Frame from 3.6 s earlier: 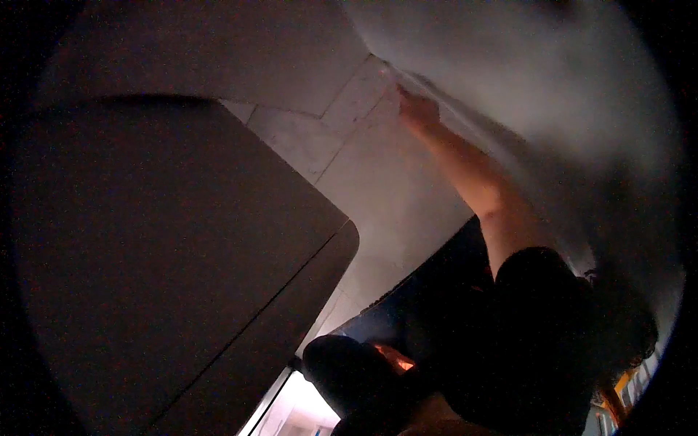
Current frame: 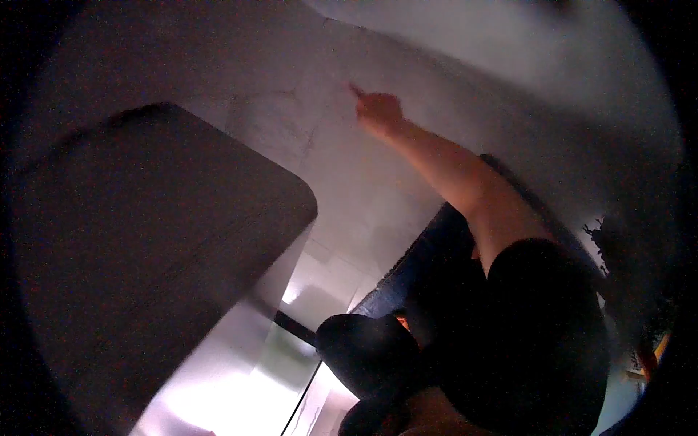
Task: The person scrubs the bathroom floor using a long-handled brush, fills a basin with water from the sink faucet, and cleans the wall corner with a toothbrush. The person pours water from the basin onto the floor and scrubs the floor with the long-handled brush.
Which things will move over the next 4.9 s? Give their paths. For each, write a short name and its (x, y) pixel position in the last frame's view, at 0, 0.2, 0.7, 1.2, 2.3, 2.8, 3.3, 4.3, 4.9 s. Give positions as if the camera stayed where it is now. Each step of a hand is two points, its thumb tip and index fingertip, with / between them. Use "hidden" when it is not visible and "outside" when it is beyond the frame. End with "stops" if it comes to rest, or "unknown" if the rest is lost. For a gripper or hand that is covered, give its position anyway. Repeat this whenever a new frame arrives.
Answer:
pink toothbrush: hidden hidden hidden (407, 180) hidden (104, 417) hidden hidden hidden
pink plastic basin: hidden hidden hidden hidden (108, 399) (108, 399) (108, 399) (113, 430) hidden

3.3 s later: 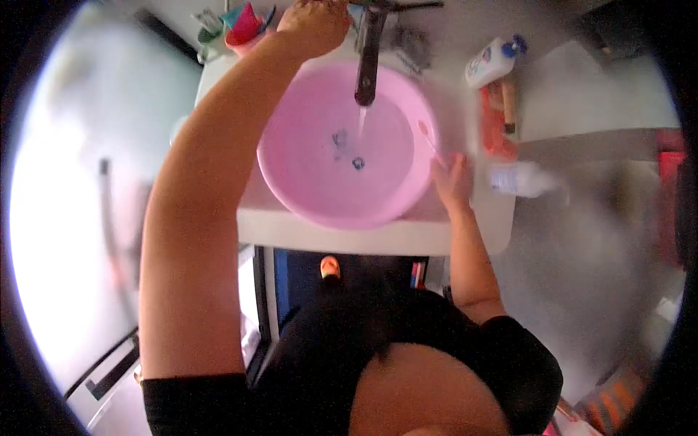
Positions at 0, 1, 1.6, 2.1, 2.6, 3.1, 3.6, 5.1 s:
pink toothbrush: (431, 144) (490, 104) (500, 299) (451, 388) (396, 377) (401, 341) (411, 337) (395, 349)
pink plastic basin: (349, 145) (358, 166) (354, 282) (370, 354) (362, 346) (381, 307) (399, 303) (365, 329)
left hand: (346, 19)/outside (271, 164)/(265, 161) (269, 258)/(262, 228) (318, 348)/(317, 335) (337, 327)/(334, 322) (385, 283)/(383, 276) (404, 287)/(401, 280) (343, 324)/(340, 319)
right hand: (439, 161)/(450, 157) (453, 128)/(463, 115) (456, 300)/(468, 279) (432, 388)/(433, 377) (390, 374)/(385, 373) (397, 338)/(391, 337) (406, 333)/(404, 332) (388, 351)/(390, 350)

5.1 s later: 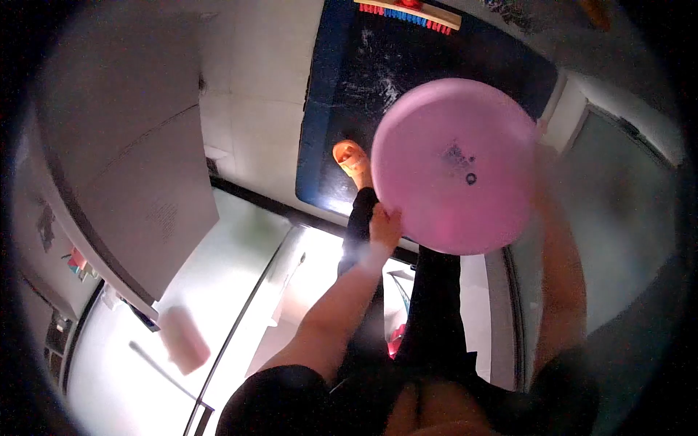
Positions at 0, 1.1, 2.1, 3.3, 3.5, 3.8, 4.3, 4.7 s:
pink toothbrush: (540, 136) (575, 157) (541, 164) hidden hidden (517, 122) (308, 136) (258, 100)
pink plastic basin: (456, 166) (519, 171) (487, 175) (518, 190) (535, 184) (482, 162) (375, 149) (324, 100)
left hand: (397, 210)/(391, 206) (487, 205)/(484, 197) (461, 215)/(459, 202) (369, 345)/(375, 330) (367, 339)/(375, 325) (366, 325)/(381, 317) (346, 316)/(360, 308) (348, 303)/(358, 292)
right hand: (533, 155)/(537, 147) (569, 165)/(576, 155) (522, 177)/(532, 168) (560, 224)/(572, 213) (573, 224)/(588, 214) (508, 169)/(515, 153) (330, 142)/(333, 131) (274, 109)/(270, 85)

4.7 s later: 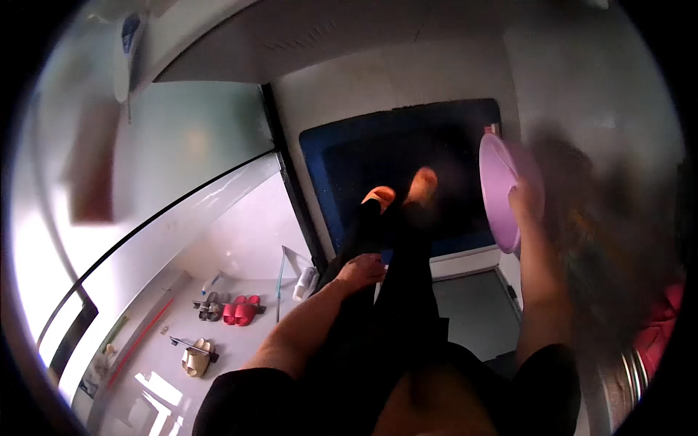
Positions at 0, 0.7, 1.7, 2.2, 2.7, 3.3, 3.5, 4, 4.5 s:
pink toothbrush: (508, 166) (652, 184) hidden hidden hidden hidden hidden hidden hidden
pink plastic basin: (510, 193) (616, 158) hidden outside outside outside outside hidden hidden
left hand: (373, 263)/(381, 259) (315, 211)/(327, 201) (258, 242)/(263, 235) (259, 258)/(267, 254) (401, 321)/(400, 313) (346, 412)/(344, 394) outside (411, 369)/(411, 360) (404, 356)/(404, 348)
right hand: (518, 188)/(520, 177) (650, 210)/(651, 203) unknown

